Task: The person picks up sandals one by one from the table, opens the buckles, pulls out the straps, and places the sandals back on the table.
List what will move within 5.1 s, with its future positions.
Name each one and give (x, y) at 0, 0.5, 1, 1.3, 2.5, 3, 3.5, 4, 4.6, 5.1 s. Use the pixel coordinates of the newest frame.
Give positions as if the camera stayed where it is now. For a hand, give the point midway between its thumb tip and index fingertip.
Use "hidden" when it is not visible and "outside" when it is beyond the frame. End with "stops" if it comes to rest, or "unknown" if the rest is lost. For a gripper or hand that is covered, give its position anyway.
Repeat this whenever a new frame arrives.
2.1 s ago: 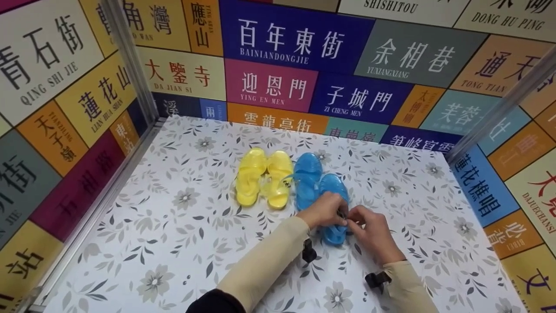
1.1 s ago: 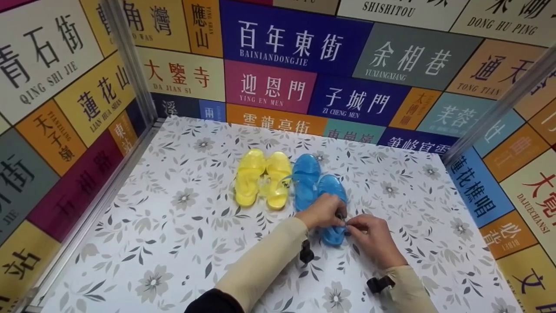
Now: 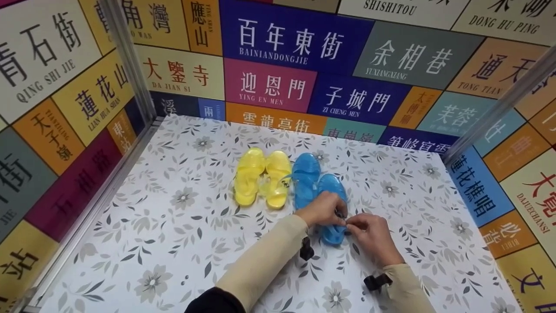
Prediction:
right hand: (351, 220) (350, 219) (350, 219) (349, 219) (350, 215) (354, 218) (351, 215) (351, 215) (356, 209) (355, 209)

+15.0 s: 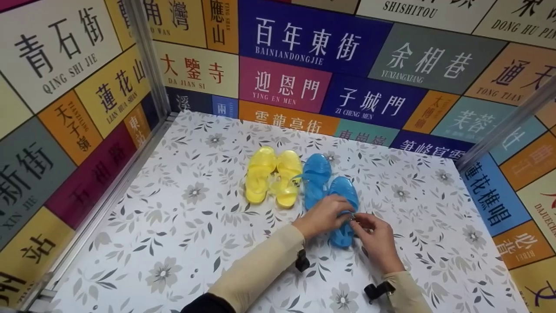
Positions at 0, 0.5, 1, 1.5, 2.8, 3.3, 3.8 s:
blue jelly sandal: (342, 212) (342, 212) (343, 212) (343, 212) (346, 201) (346, 192) (345, 187)
left hand: (358, 210) (353, 214) (339, 219) (343, 225) (345, 217) (345, 204) (346, 200)
right hand: (357, 213) (358, 219) (357, 224) (355, 229) (355, 218) (357, 208) (359, 204)

